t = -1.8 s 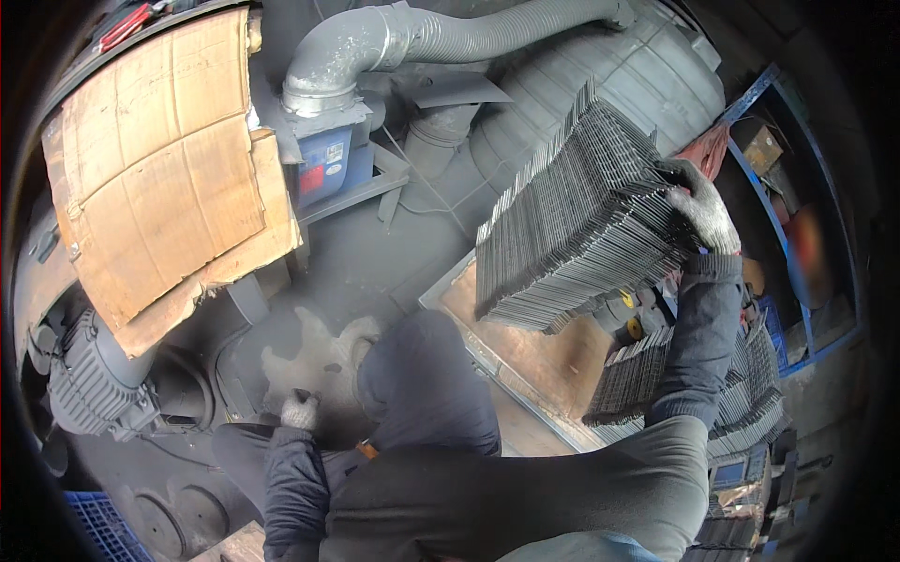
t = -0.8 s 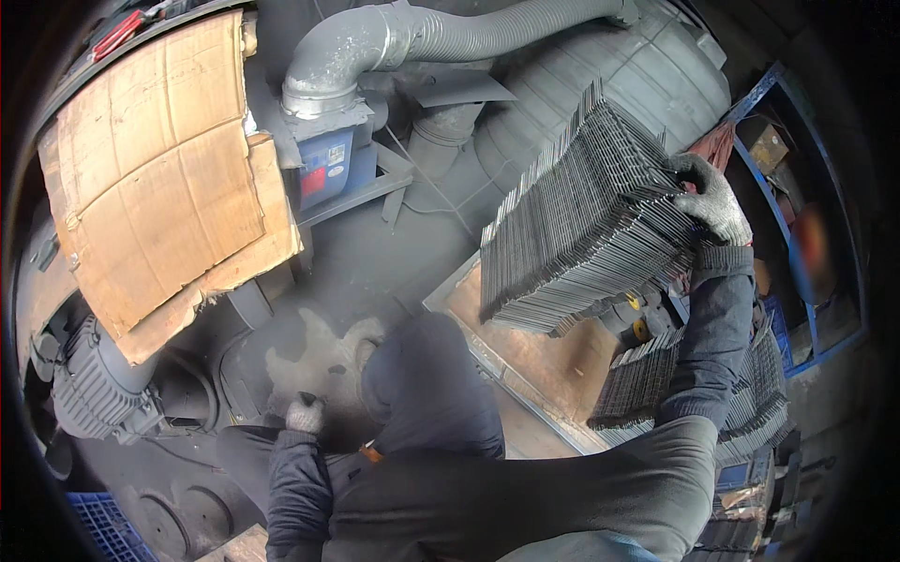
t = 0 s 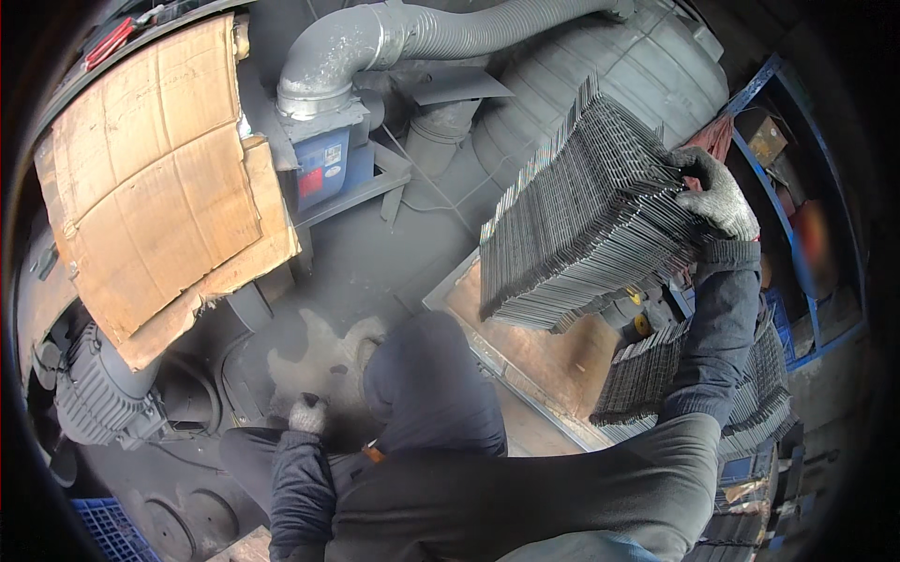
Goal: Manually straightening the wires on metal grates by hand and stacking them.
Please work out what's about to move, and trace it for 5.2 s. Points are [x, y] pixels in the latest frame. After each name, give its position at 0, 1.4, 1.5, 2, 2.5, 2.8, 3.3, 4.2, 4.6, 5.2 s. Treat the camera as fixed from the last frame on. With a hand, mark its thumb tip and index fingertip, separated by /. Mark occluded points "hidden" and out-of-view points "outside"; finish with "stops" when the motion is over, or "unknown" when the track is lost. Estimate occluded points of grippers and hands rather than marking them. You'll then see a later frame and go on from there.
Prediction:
right hand: [677, 206]/[671, 158] [691, 205]/[684, 168] [695, 207]/[689, 168] [674, 200]/[674, 169] [673, 200]/[664, 153] [684, 185]/[679, 137] [692, 235]/[688, 182] [661, 193]/[675, 166] [661, 202]/[667, 162] [652, 226]/[665, 161]

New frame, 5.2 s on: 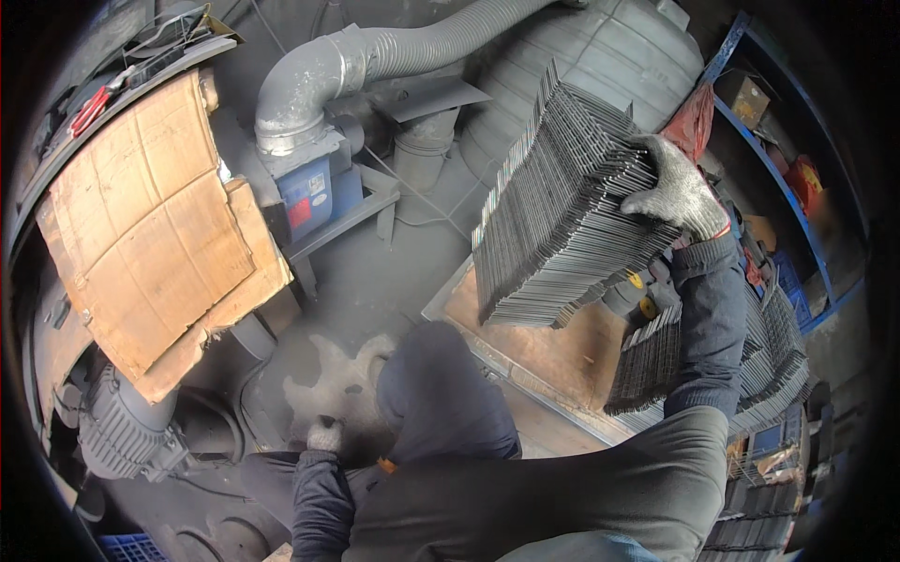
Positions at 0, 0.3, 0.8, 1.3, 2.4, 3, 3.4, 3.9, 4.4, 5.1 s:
bundle of metal wire grates: [602, 126] [603, 128] [616, 124] [605, 123] [595, 119] [649, 81] [787, 207] [772, 282] [756, 306] [756, 305]
left hand: [341, 421]/[331, 423] [340, 420]/[332, 423] [339, 420]/[330, 423] [336, 423]/[327, 424] [341, 421]/[331, 422] [342, 415]/[332, 415] [344, 408]/[334, 405] [362, 403]/[352, 394] [365, 408]/[356, 399] [361, 411]/[349, 404]
right hand: [629, 206]/[633, 138] [631, 208]/[634, 140] [654, 171]/[645, 126] [649, 168]/[645, 124] [632, 153]/[629, 113] [685, 135]/[686, 105] [796, 261]/[812, 239] [778, 338]/[792, 314] [766, 353]/[777, 322] [759, 352]/[778, 325]

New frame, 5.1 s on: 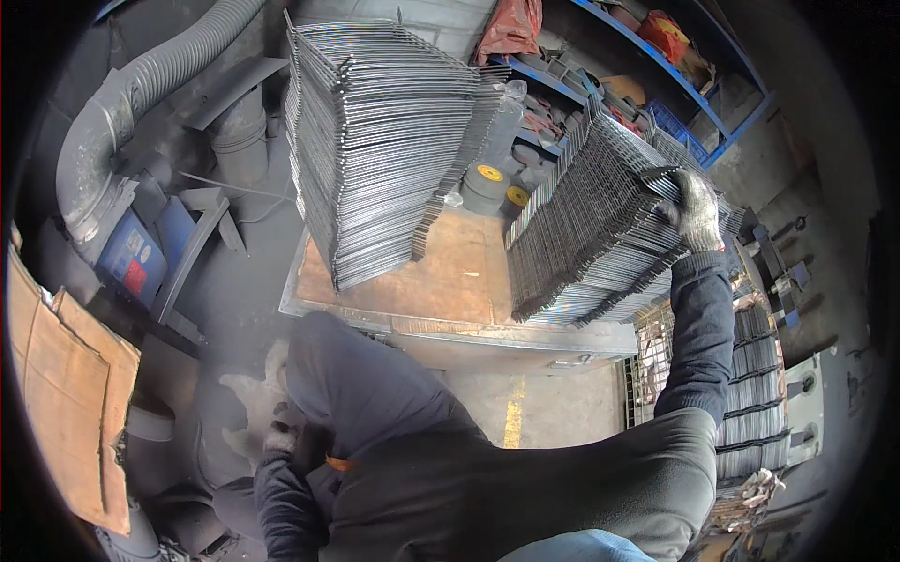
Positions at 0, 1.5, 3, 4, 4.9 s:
right hand: [661, 202]/[674, 168] [654, 209]/[671, 174] [681, 183]/[676, 179] [677, 177]/[675, 174] [642, 143]/[644, 132]

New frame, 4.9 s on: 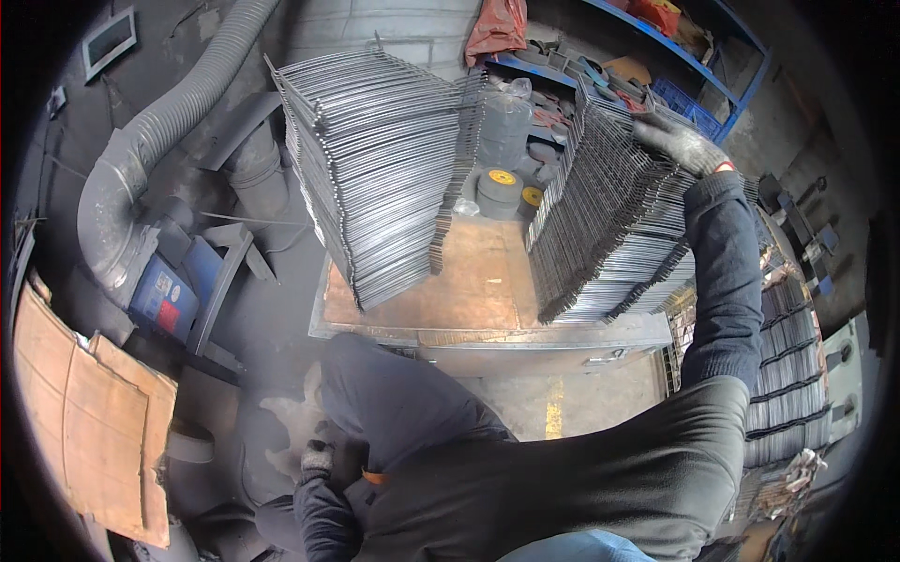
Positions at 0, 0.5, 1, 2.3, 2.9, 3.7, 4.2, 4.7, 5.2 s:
bundle of metal wire grates: [359, 87] [359, 87] [359, 87] [345, 79] [365, 74] [640, 98] [645, 120] stops
right hand: [639, 126]/[642, 114] [515, 161]/[545, 112] [579, 125]/[597, 122] [396, 140]/[368, 75] [415, 86]/[386, 57] [681, 145]/[670, 113] [684, 166]/[676, 133] [688, 166]/[672, 132] [687, 171]/[673, 125]

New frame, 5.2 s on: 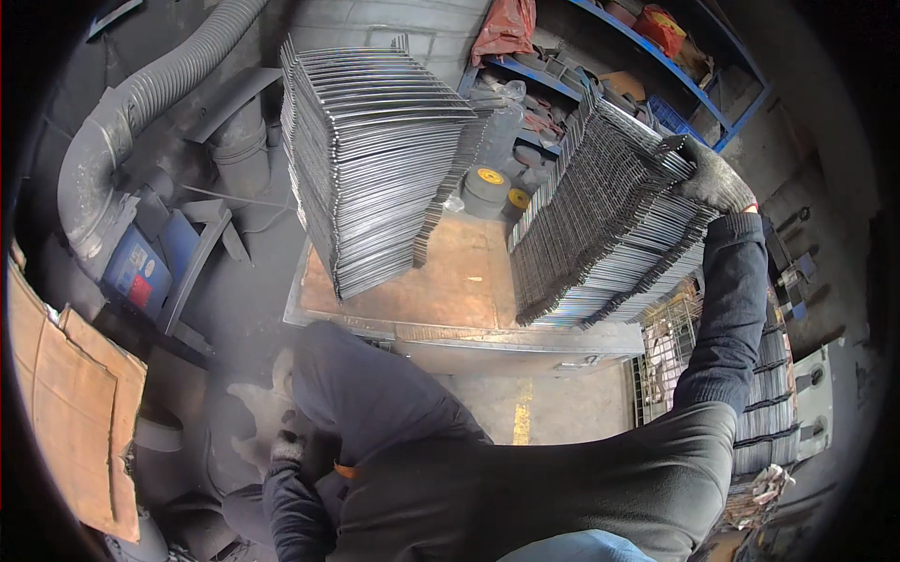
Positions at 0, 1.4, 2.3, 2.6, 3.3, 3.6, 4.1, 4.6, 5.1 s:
right hand: [681, 190]/[671, 144] [670, 169]/[653, 147] [652, 95]/[658, 79] [615, 77]/[635, 67] [565, 88]/[577, 86] [602, 64]/[612, 69] [649, 116]/[652, 114] [731, 111]/[730, 105] [399, 177]/[423, 102]

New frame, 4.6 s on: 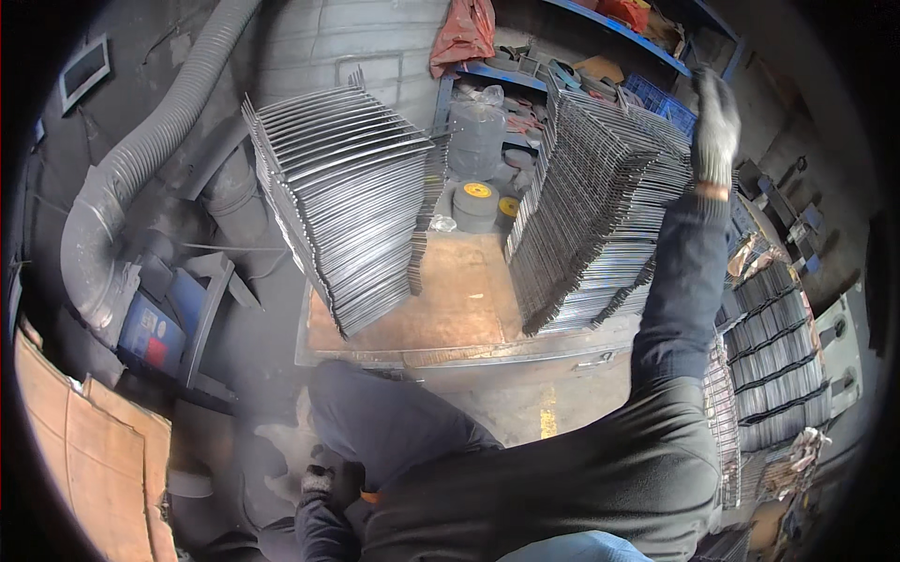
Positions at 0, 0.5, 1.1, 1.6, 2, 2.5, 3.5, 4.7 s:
bundle of metal wire grates: [333, 133] [333, 133] [333, 133] [315, 125] [319, 127] [329, 123] [323, 114] [331, 112]
left hand: [331, 467]/[323, 470] [331, 466]/[319, 465] [334, 461]/[319, 451] [335, 457]/[318, 450] [333, 454]/[318, 449] [335, 453]/[311, 448] [333, 458]/[318, 454] [331, 456]/[319, 454]
right hand: [701, 80]/[699, 72] [363, 226]/[368, 150] [325, 203]/[308, 143] [351, 186]/[320, 134] [372, 176]/[336, 124] [386, 178]/[343, 122] [385, 177]/[355, 123] [369, 159]/[332, 110]

